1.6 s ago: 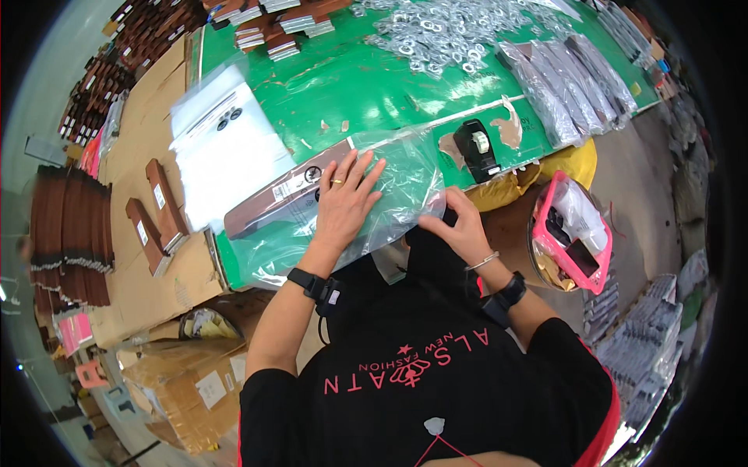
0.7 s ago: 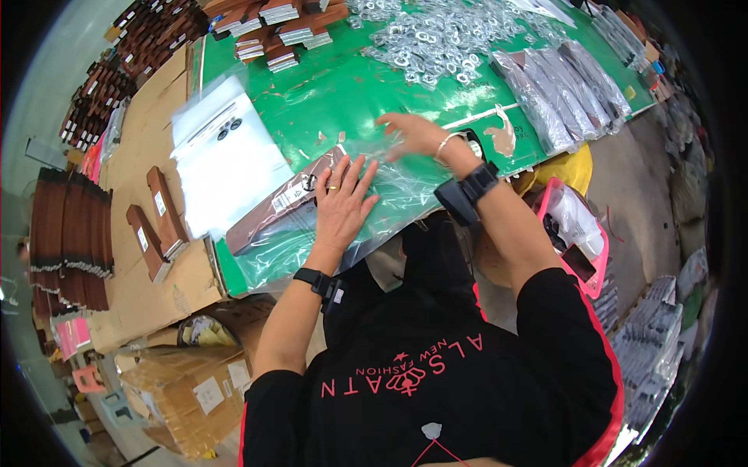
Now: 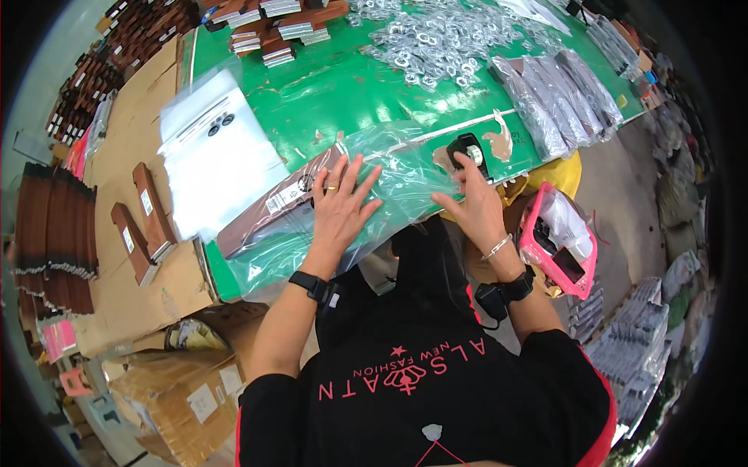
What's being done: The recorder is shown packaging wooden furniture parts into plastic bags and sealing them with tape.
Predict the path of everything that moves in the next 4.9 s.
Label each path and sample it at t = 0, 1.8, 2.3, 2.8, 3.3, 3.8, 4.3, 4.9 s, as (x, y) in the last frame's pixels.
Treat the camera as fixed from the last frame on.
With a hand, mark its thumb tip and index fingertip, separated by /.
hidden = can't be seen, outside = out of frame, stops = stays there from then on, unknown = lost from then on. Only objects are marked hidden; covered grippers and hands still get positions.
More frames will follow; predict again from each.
wooden furniture part in clear plastic bag: (304, 210) (295, 201) (297, 199) (292, 203) stops
left hand: (378, 203)/(380, 169) (372, 201)/(371, 163) (408, 140)/(418, 134) (412, 145)/(413, 136) (360, 209)/(368, 192) (365, 201)/(370, 173) (367, 170)/(358, 163) (340, 180)/(334, 166)
right hand: (441, 189)/(457, 159) (407, 92)/(413, 89) (446, 110)/(442, 108) (393, 168)/(384, 163) (409, 127)/(398, 137) (369, 133)/(392, 107) (385, 121)/(390, 122) (381, 117)/(384, 119)

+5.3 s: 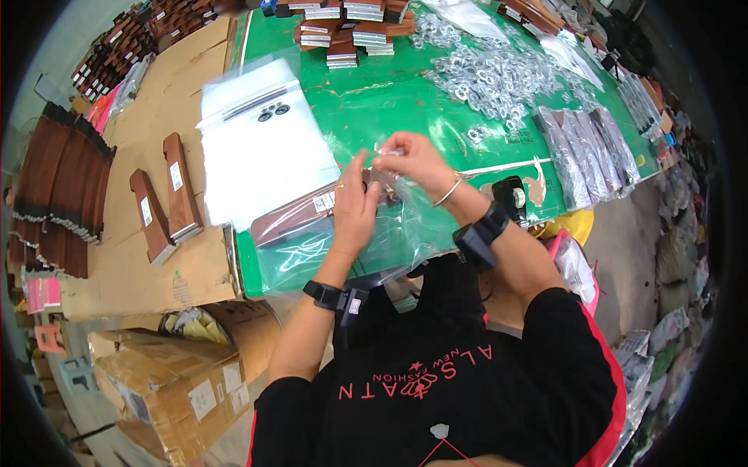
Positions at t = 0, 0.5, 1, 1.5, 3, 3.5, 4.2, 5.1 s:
wooden furniture part in clear plastic bag: (326, 212) (321, 215) (330, 219) (332, 219) (327, 213) (326, 215) (335, 222) (341, 208)
left hand: (380, 191)/(368, 163) (351, 183)/(349, 153) (356, 182)/(365, 171) (371, 192)/(363, 170) (354, 216)/(361, 185) (354, 213)/(356, 198) (262, 279)/(263, 259) (337, 208)/(312, 168)
right hand: (375, 163)/(380, 160) (350, 193)/(354, 187) (406, 274)/(408, 246) (409, 279)/(392, 271) (397, 214)/(390, 205) (383, 190)/(372, 173) (397, 200)/(389, 181) (393, 193)/(392, 183)

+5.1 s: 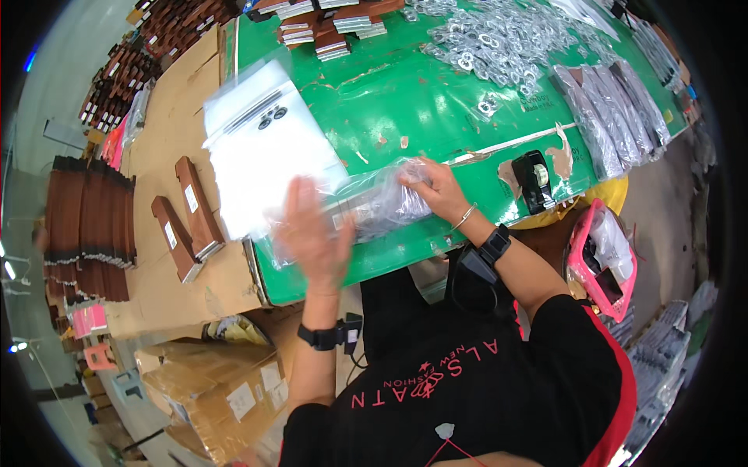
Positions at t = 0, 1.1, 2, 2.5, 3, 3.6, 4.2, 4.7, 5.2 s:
wooden furniture part in clear plastic bag: (348, 210) (353, 217) (362, 215) (362, 204) (349, 205) (364, 214) (370, 213) (409, 212) (471, 193)
left hand: (343, 212)/(307, 178) (381, 180)/(370, 185) (377, 179)/(367, 181) (373, 166)/(363, 178) (404, 177)/(394, 174) (418, 187)/(413, 179) (410, 194)/(421, 181) (450, 209)/(461, 180) (513, 193)/(525, 165)
right hand: (403, 184)/(402, 173) (404, 180)/(403, 176) (386, 159)/(385, 160) (380, 182)/(394, 164) (414, 186)/(422, 175) (431, 176)/(428, 167) (428, 169)/(423, 162) (534, 202)/(552, 184) (527, 185)/(541, 173)

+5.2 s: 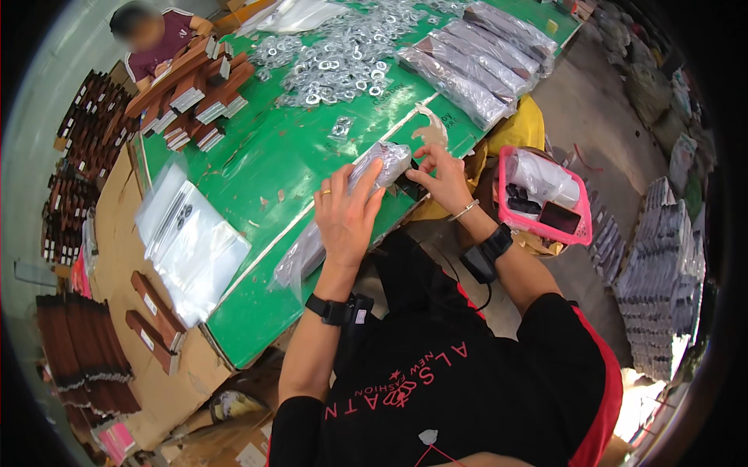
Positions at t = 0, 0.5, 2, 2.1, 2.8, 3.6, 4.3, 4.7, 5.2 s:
wooden furniture part in clear plastic bag: (339, 214) (339, 213) (303, 271) (304, 272) (300, 260) (293, 245) (294, 243) (291, 250) (294, 253)
left hand: (382, 192)/(376, 164) (378, 198)/(376, 169) (347, 244)/(360, 223) (348, 243)/(361, 223) (345, 233)/(344, 211) (328, 218)/(313, 201) (296, 272)/(244, 238) (263, 296)/(241, 280) (243, 285)/(254, 282)
right hand: (409, 174)/(419, 157) (447, 202)/(441, 193) (357, 209)/(362, 212) (357, 210)/(363, 213) (359, 213)/(366, 202) (343, 206)/(358, 200) (334, 223)/(303, 186) (334, 220)/(305, 189) (346, 225)/(316, 194)

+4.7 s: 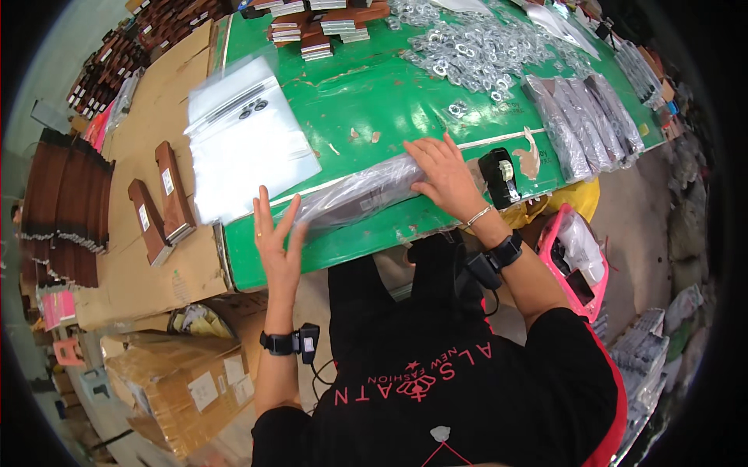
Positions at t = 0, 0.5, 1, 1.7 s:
left hand: (310, 225)/(294, 199) (292, 205)/(302, 207) (290, 204)/(301, 205) (295, 216)/(293, 200)
right hand: (414, 187)/(407, 143) (424, 197)/(418, 154) (412, 202)/(382, 163) (386, 205)/(359, 184)

